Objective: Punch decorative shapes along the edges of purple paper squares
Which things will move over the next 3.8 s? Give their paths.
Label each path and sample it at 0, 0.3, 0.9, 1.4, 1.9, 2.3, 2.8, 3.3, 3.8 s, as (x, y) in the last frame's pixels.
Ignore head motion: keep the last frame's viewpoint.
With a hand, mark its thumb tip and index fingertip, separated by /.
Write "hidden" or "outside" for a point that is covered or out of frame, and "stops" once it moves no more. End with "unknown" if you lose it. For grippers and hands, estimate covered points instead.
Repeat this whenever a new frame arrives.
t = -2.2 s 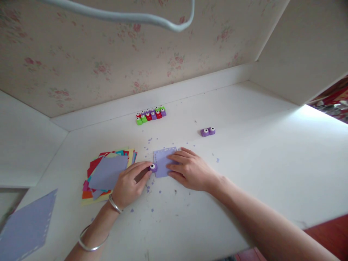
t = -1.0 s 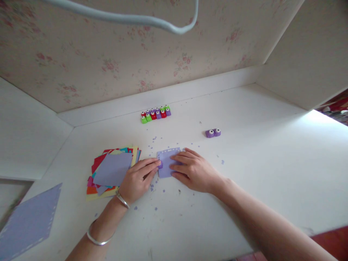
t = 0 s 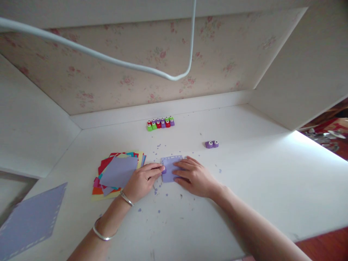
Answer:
purple craft punch: (163, 170) (160, 169) (158, 167) (171, 175) (201, 146) (203, 145) stops
left hand: (160, 173)/(167, 169) (158, 173)/(161, 162) (155, 173)/(156, 161) (165, 182)/(166, 168) (164, 180)/(169, 178) (164, 180)/(169, 179) stops
right hand: (177, 180)/(173, 175) (177, 180)/(173, 175) (177, 177)/(170, 166) (174, 179)/(167, 173) (202, 147)/(201, 143) (202, 145)/(204, 143) (199, 146)/(200, 144) (193, 151)/(192, 153) (191, 153)/(190, 155)

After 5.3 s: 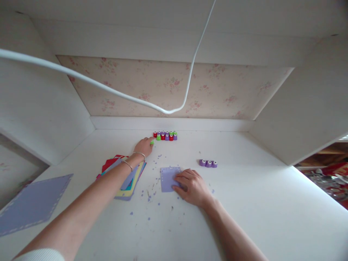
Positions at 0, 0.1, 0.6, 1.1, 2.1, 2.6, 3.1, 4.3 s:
small purple paper square: (170, 178) (170, 178) (169, 178) (169, 173) (171, 170) (170, 170) (167, 172) (170, 176)
green craft punch: (152, 143) (151, 143) (160, 179) stops
left hand: (155, 143)/(155, 139) (153, 145)/(153, 139) (160, 184)/(162, 176) stops
right hand: (176, 187)/(174, 181) (175, 186)/(174, 181) (171, 191)/(167, 186) (177, 184)/(172, 184) (180, 185)/(172, 181) (179, 185)/(171, 181) (175, 187)/(168, 184) (172, 191)/(167, 191)

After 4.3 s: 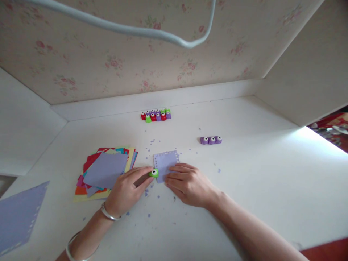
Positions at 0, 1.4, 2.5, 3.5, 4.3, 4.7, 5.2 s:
green craft punch: (154, 173) (157, 173) (158, 172) (158, 173) (157, 174) (156, 174) (144, 174)
left hand: (152, 178)/(153, 170) (153, 179)/(158, 172) (159, 170)/(160, 168) (161, 170)/(159, 171) (164, 171)/(156, 172) (159, 172)/(158, 170) (146, 180)/(144, 169)

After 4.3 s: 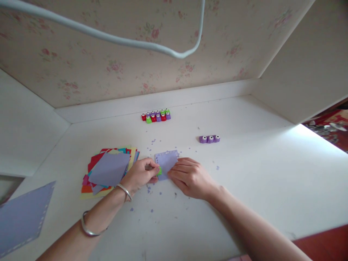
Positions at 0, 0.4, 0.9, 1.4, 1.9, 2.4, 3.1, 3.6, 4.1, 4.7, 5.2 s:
green craft punch: (159, 172) (158, 171) (147, 172) (163, 175) (193, 143) (197, 139) stops
green craft punch: (148, 120) (148, 120) (148, 120) (148, 120) (148, 120) (148, 120) (148, 120) (149, 119) (147, 124) (151, 161) (153, 172)
left hand: (166, 168)/(158, 170) (160, 169)/(160, 169) (148, 178)/(147, 168) (162, 181)/(159, 166) (157, 182)/(159, 173) (159, 185)/(162, 177) (149, 134)/(150, 131) (150, 121)/(149, 118) (146, 126)/(147, 121) (150, 166)/(150, 155) (151, 178)/(153, 169)
right hand: (173, 177)/(169, 179) (170, 179)/(166, 179) (171, 179)/(165, 178) (169, 180)/(163, 172) (193, 145)/(193, 140) (196, 139)/(198, 137) (182, 153)/(179, 152) (183, 153)/(180, 154) (183, 152)/(181, 154) (171, 180)/(169, 180) (174, 173)/(168, 173)

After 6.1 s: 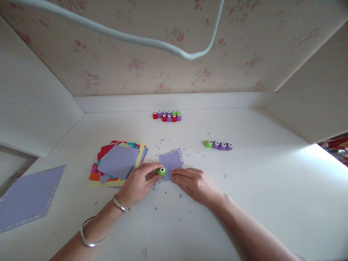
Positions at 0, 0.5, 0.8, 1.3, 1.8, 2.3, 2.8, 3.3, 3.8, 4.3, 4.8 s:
green craft punch: (162, 172) (160, 173) (161, 171) (163, 171) (163, 171) (164, 172) (163, 173) (163, 172) (164, 173) (156, 173) (149, 172)
left hand: (161, 175)/(164, 167) (159, 176)/(161, 169) (159, 176)/(161, 169) (160, 176)/(162, 167) (158, 167)/(159, 164) (165, 168)/(165, 168) (168, 169)/(163, 172) (168, 170)/(162, 171) (169, 171)/(163, 172) (161, 169)/(159, 171) (151, 178)/(151, 169)

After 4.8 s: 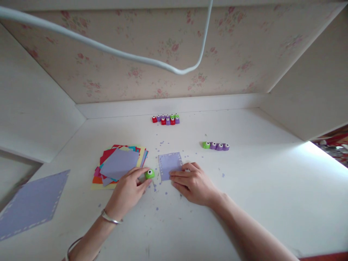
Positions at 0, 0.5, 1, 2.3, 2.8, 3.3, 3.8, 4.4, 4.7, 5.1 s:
small purple paper square: (170, 165) (170, 165) (170, 165) (170, 165) (177, 165) (176, 164) (177, 164) (179, 159) (179, 160) (175, 157)
green craft punch: (150, 174) (171, 182) (198, 148) hidden (232, 147) stops
red craft punch: (164, 122) (164, 122) (164, 122) (164, 122) (164, 122) (164, 122) (163, 122) (157, 127) (156, 148) (161, 171)
left hand: (152, 179)/(151, 171) (169, 189)/(169, 180) (161, 184)/(167, 179) (163, 189)/(171, 186) (159, 181)/(165, 177) (158, 160)/(162, 160) (163, 123)/(163, 118) (158, 130)/(160, 126) (156, 151)/(160, 147) (160, 175)/(161, 167)
right hand: (176, 183)/(170, 181) (172, 191)/(166, 177) (198, 151)/(200, 144) (218, 147)/(215, 142) (183, 171)/(179, 165) (181, 176)/(180, 164) (182, 177)/(179, 170) (185, 170)/(182, 170) (187, 171)/(180, 170) (186, 172)/(178, 169)

